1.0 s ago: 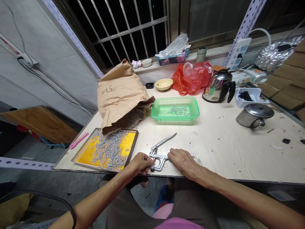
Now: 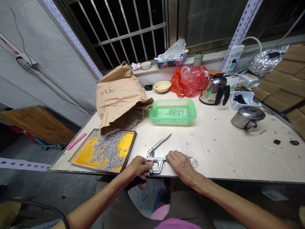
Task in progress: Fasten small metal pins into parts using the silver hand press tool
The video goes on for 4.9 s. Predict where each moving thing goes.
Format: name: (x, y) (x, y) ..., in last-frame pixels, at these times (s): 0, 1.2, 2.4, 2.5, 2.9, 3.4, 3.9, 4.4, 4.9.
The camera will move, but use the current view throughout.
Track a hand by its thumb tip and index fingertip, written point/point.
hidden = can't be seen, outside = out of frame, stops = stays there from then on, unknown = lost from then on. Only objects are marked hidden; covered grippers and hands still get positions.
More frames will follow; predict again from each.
silver hand press tool: (159, 160) (160, 160) (163, 155) (165, 155) (167, 157) (166, 155) (156, 158) (155, 167) (150, 158)
left hand: (157, 167)/(150, 171) (158, 166)/(151, 173) (163, 163)/(165, 149) (164, 164)/(165, 149) (165, 161)/(165, 157) (165, 160)/(167, 152) (174, 173)/(178, 163) (172, 179)/(177, 170) (123, 154)/(126, 156)
right hand: (170, 159)/(170, 162) (168, 160)/(167, 153) (170, 163)/(166, 147) (171, 164)/(167, 147) (170, 160)/(171, 158) (170, 154)/(171, 150) (162, 146)/(161, 146) (142, 157)/(142, 159) (168, 124)/(165, 118)

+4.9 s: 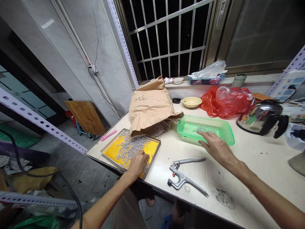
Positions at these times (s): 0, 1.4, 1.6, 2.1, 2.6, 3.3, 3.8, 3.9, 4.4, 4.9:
left hand: (148, 157)/(149, 160) (146, 161)/(142, 162) (146, 162)/(143, 162) (139, 159)/(138, 161) (164, 167)/(162, 170) (165, 174)/(168, 174) (176, 170)/(171, 174) (178, 172)/(171, 175) (175, 176)/(170, 179) (179, 177)/(171, 180)
right hand: (200, 140)/(197, 133) (143, 156)/(141, 159) (144, 157)/(143, 160) (144, 157)/(141, 157) (189, 179)/(186, 178) (196, 181)/(195, 183) (195, 181)/(194, 181) (196, 181)/(194, 181) (196, 180)/(196, 181) (194, 186)/(190, 157)

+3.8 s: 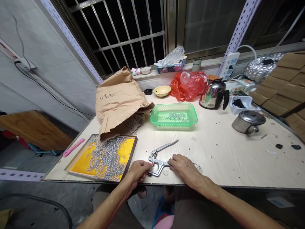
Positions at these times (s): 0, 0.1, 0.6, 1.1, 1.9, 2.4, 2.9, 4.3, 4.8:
silver hand press tool: (161, 163) (160, 163) (161, 163) (162, 164) (162, 165) (168, 159) (169, 156) (158, 161) (158, 167)
left hand: (153, 164)/(149, 169) (155, 165)/(149, 170) (153, 170)/(149, 174) (157, 169)/(150, 175) (157, 171)/(151, 178) (168, 166)/(169, 153) (169, 160)/(167, 159) (158, 198)/(163, 192) (126, 154)/(131, 150)
right hand: (172, 166)/(171, 167) (172, 166)/(171, 167) (172, 166)/(172, 167) (171, 172)/(165, 146) (171, 171)/(170, 151) (173, 169)/(171, 154) (171, 159)/(174, 157) (146, 170)/(146, 171) (168, 122)/(165, 119)

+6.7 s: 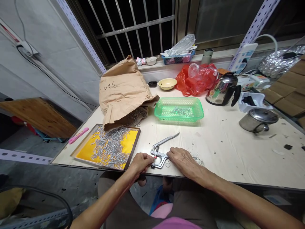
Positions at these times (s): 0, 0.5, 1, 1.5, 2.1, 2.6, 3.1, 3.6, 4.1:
silver hand press tool: (163, 156) (162, 156) (162, 156) (163, 155) (163, 155) (169, 153) (169, 156) (167, 152) (156, 154)
left hand: (157, 158)/(152, 163) (158, 159)/(153, 163) (159, 159)/(152, 165) (159, 160)/(152, 166) (160, 160)/(161, 153) (169, 162)/(168, 148) (172, 161)/(167, 159) (167, 160)/(168, 150) (179, 173)/(178, 159)
right hand: (171, 158)/(171, 160) (172, 158)/(170, 159) (172, 156)/(170, 157) (169, 159)/(165, 136) (169, 157)/(165, 143) (175, 161)/(170, 146) (172, 158)/(175, 160) (170, 158)/(172, 148) (168, 141)/(169, 142)

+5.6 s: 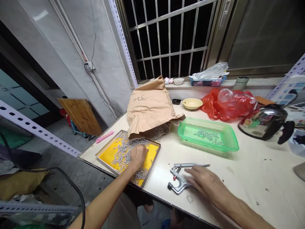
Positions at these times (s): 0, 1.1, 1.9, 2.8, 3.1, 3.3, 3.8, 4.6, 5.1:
silver hand press tool: (181, 179) (193, 180) (194, 181) stops
left hand: (146, 149)/(144, 152) (187, 181)/(182, 187) (190, 187)/(184, 192) (193, 190)/(184, 195) (194, 191)/(184, 195) (192, 189)/(183, 194) (194, 191)/(185, 194) stops
right hand: (191, 176)/(186, 172) (207, 184)/(204, 187) (207, 184)/(203, 187) (209, 186)/(204, 188) (206, 185)/(204, 188) (207, 186)/(204, 187) (208, 186)/(204, 187) (202, 188)/(196, 159) (202, 189)/(197, 163)

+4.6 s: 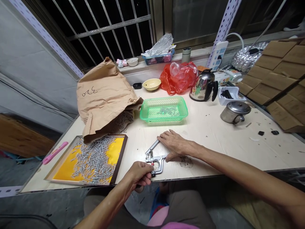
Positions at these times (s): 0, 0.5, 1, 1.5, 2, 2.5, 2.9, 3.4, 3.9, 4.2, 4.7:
silver hand press tool: (159, 158) (158, 158) (159, 157) (160, 156) (164, 152) (164, 151) (155, 160) (151, 168) (152, 166) stops
left hand: (158, 166)/(152, 173) (157, 167)/(153, 172) (157, 164)/(153, 171) (160, 164)/(159, 149) (164, 157)/(162, 147) (164, 153)/(162, 152) (170, 167)/(172, 157) (180, 191)/(180, 177) (101, 165)/(105, 163) (105, 151)/(107, 153) (105, 148)/(106, 151)
right hand: (165, 161)/(158, 139) (165, 161)/(159, 142) (165, 159)/(163, 146) (167, 160)/(163, 145) (168, 157)/(168, 148) (166, 153)/(169, 150) (168, 144)/(168, 143) (148, 166)/(148, 166) (144, 145)/(141, 146) (163, 115)/(163, 113) (161, 163)/(160, 163)

